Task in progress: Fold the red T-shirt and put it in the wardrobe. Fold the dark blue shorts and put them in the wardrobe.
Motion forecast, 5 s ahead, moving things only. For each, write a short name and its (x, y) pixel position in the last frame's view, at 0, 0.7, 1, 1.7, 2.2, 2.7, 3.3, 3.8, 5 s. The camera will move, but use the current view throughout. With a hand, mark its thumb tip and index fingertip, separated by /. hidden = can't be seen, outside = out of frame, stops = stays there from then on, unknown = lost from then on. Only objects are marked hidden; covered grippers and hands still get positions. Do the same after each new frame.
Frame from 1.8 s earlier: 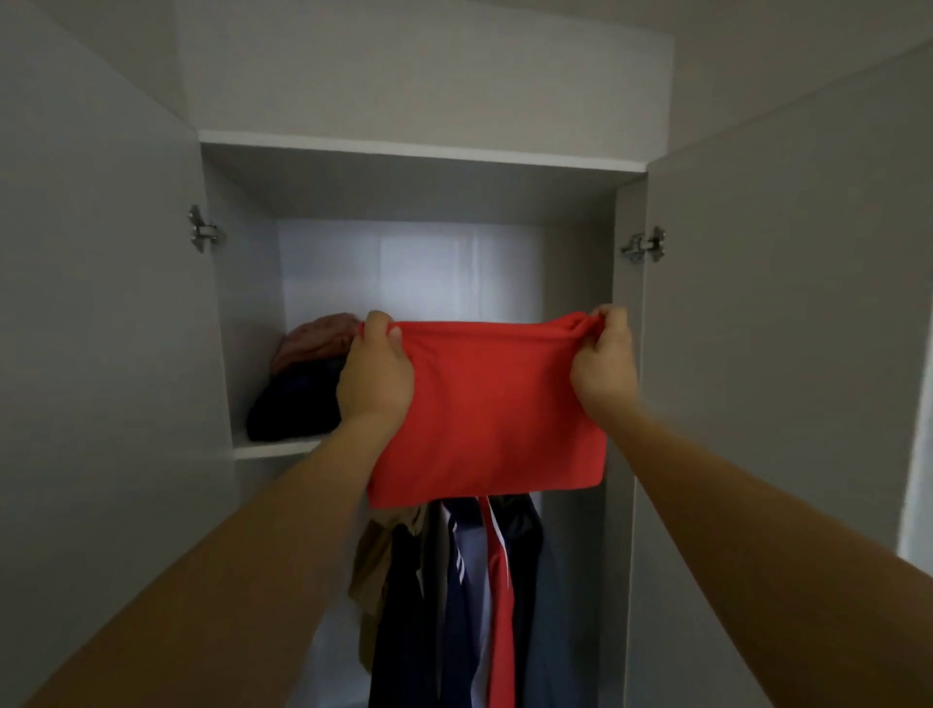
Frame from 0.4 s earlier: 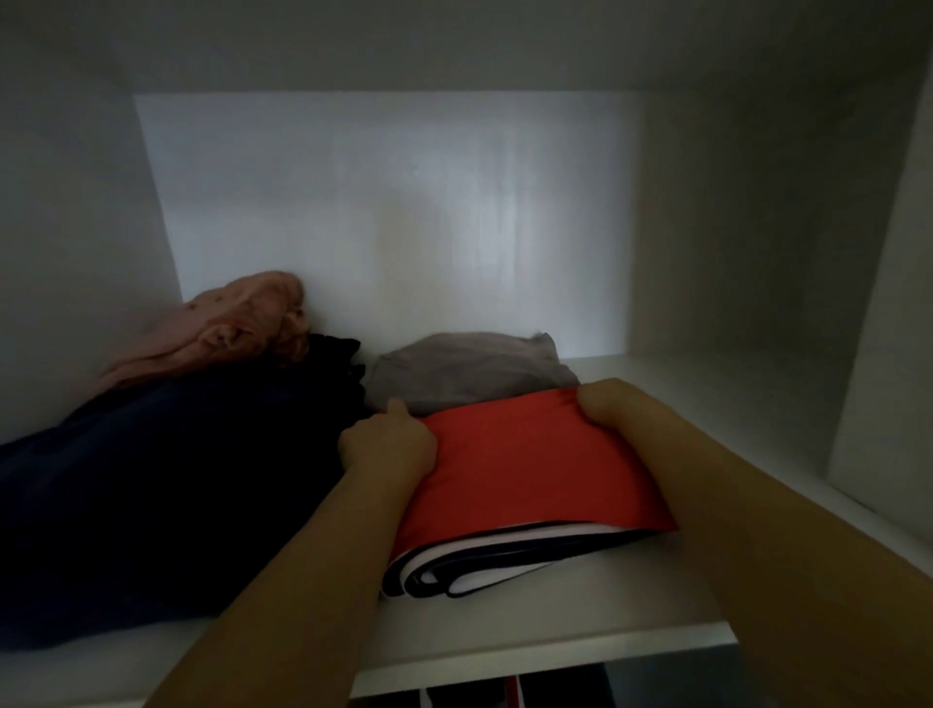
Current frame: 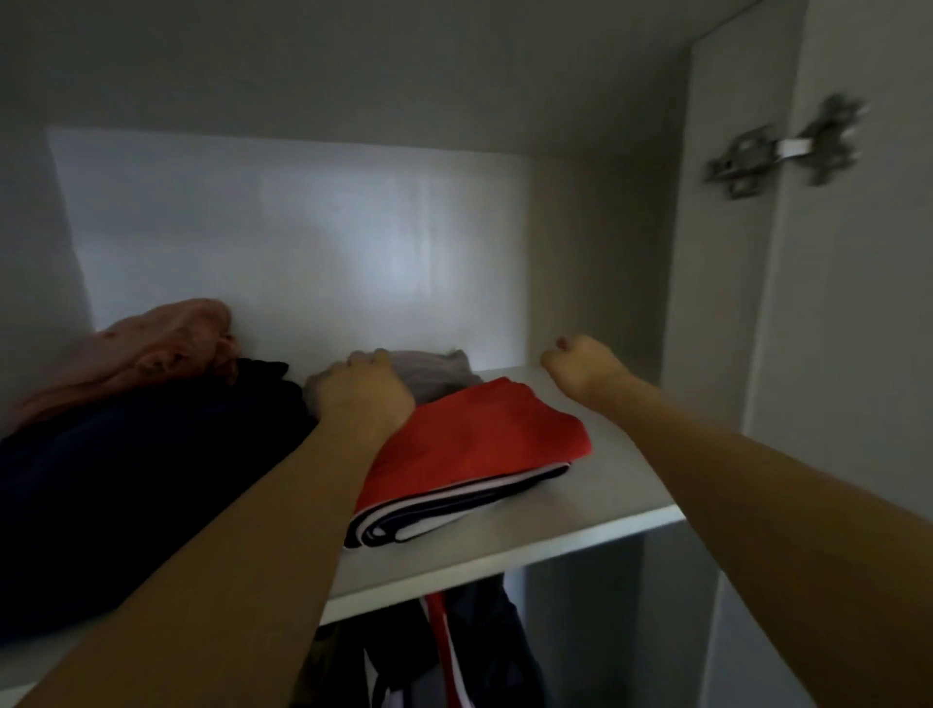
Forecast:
left hand: (391, 382)/(374, 362) outside unknown

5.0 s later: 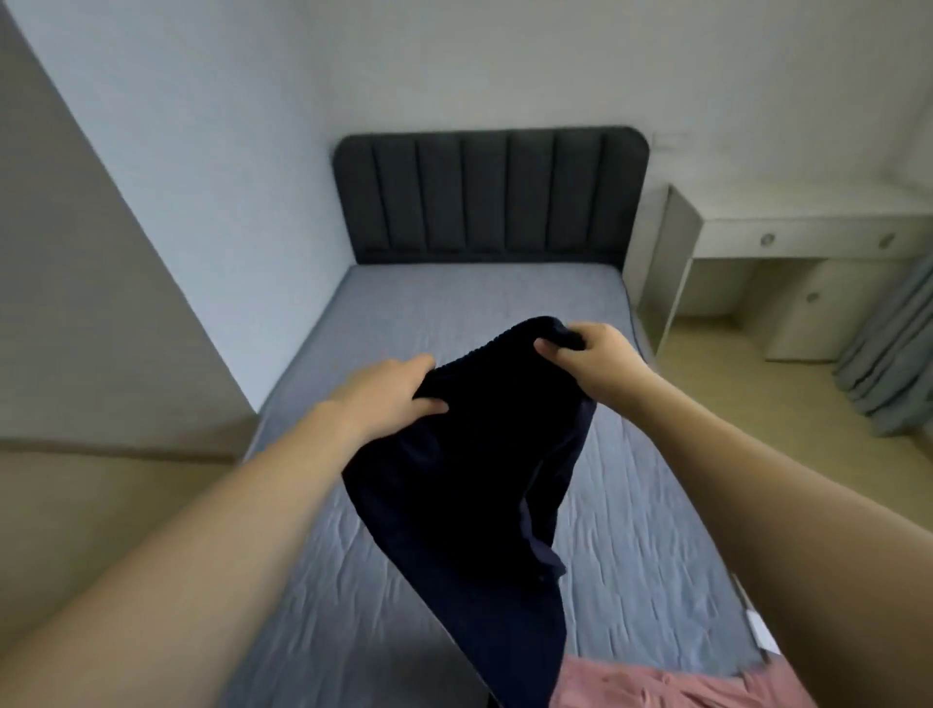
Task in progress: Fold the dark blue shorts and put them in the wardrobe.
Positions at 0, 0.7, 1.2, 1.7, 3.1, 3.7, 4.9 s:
dark blue pants with white stripes: (474, 489) (31, 249) outside outside (297, 464) (506, 565) (457, 572)
left hand: (449, 401)/(422, 385) outside outside outside (369, 327)/(379, 313) (534, 507)/(533, 503) (425, 531)/(416, 543)
right hand: (535, 342)/(549, 362) outside outside outside (395, 365)/(408, 340) (582, 536)/(584, 535) (461, 508)/(463, 507)

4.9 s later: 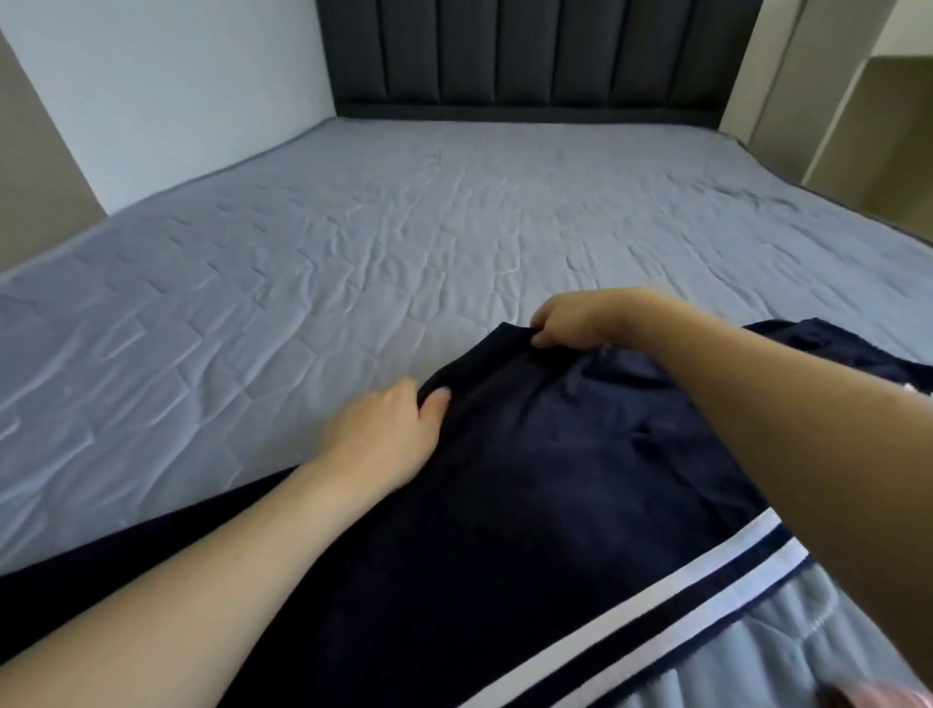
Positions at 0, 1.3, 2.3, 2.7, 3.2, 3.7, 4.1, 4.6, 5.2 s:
dark blue pants with white stripes: (525, 511) (144, 583) outside outside outside outside outside outside (732, 426)
left hand: (440, 383)/(413, 417) outside/(218, 689) outside outside outside outside outside outside (804, 247)/(783, 259)
right hand: (535, 344)/(535, 353) (519, 639)/(512, 571) outside outside outside outside outside outside (898, 399)/(870, 391)

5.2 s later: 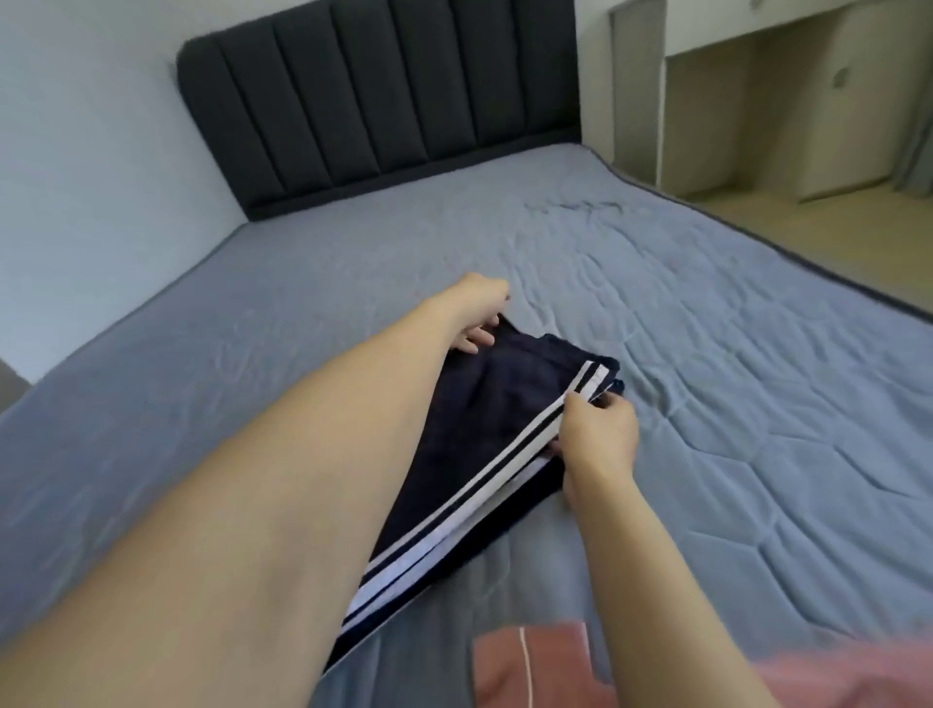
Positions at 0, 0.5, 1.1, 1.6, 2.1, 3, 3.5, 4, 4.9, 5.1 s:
dark blue pants with white stripes: (481, 445) (402, 470) outside outside (298, 579) hidden hidden hidden hidden hidden
left hand: (502, 293)/(502, 301) (206, 483)/(220, 512) outside (158, 420)/(160, 427) (251, 505)/(247, 519) unknown
right hand: (572, 396)/(570, 391) (331, 547)/(320, 519) outside (242, 619)/(250, 635) (328, 466)/(377, 478) unknown

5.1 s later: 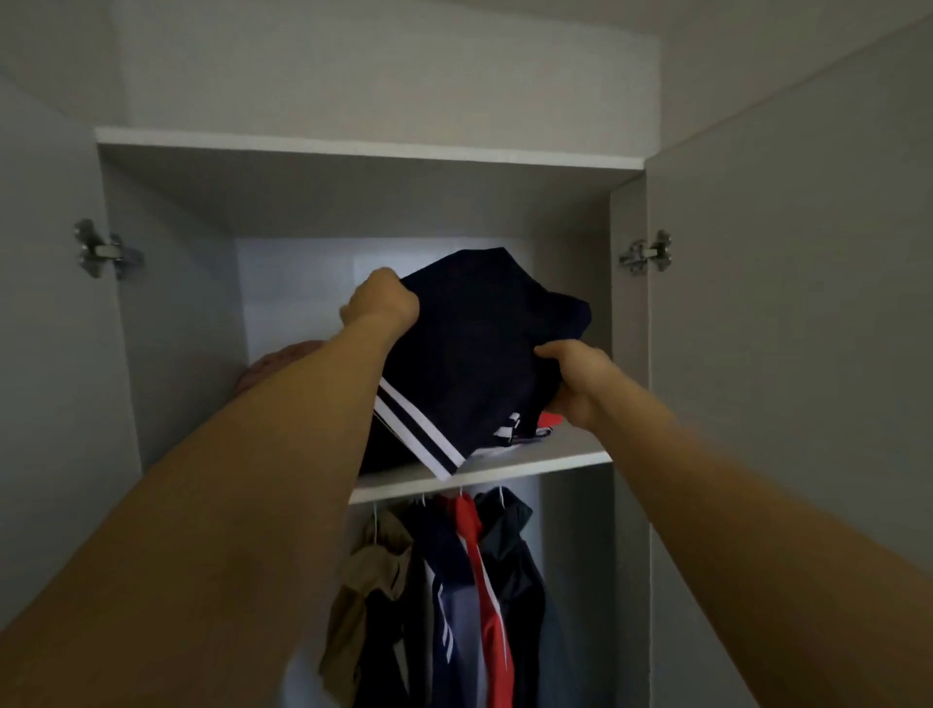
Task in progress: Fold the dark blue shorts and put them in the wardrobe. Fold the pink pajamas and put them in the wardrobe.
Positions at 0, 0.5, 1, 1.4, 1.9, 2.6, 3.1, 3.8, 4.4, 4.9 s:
dark blue pants with white stripes: (474, 355) (431, 307) (440, 382) (426, 375) (426, 375) hidden hidden hidden hidden hidden
left hand: (398, 306)/(402, 301) (405, 272)/(410, 265) (447, 376)/(435, 375) (492, 343)/(488, 331) (642, 350)/(643, 324) unknown
right hand: (534, 356)/(534, 350) (468, 315)/(471, 320) (463, 382)/(474, 392) (531, 345)/(537, 352) (722, 363)/(749, 332) unknown

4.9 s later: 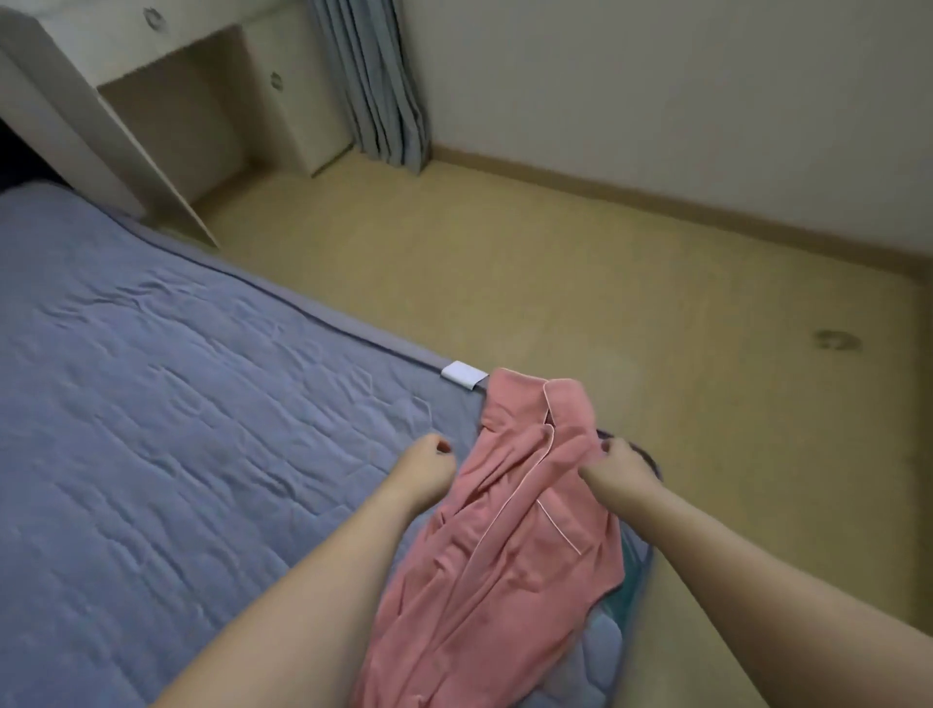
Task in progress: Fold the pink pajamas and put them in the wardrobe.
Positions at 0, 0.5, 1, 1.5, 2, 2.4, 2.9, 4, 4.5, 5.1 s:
pink pajama shirt: (503, 555) (520, 518) outside hidden hidden outside outside outside outside outside
left hand: (441, 460)/(453, 465) (449, 427)/(452, 429) outside unknown
right hand: (587, 451)/(593, 456) (539, 426)/(538, 418) (73, 551)/(37, 486) unknown

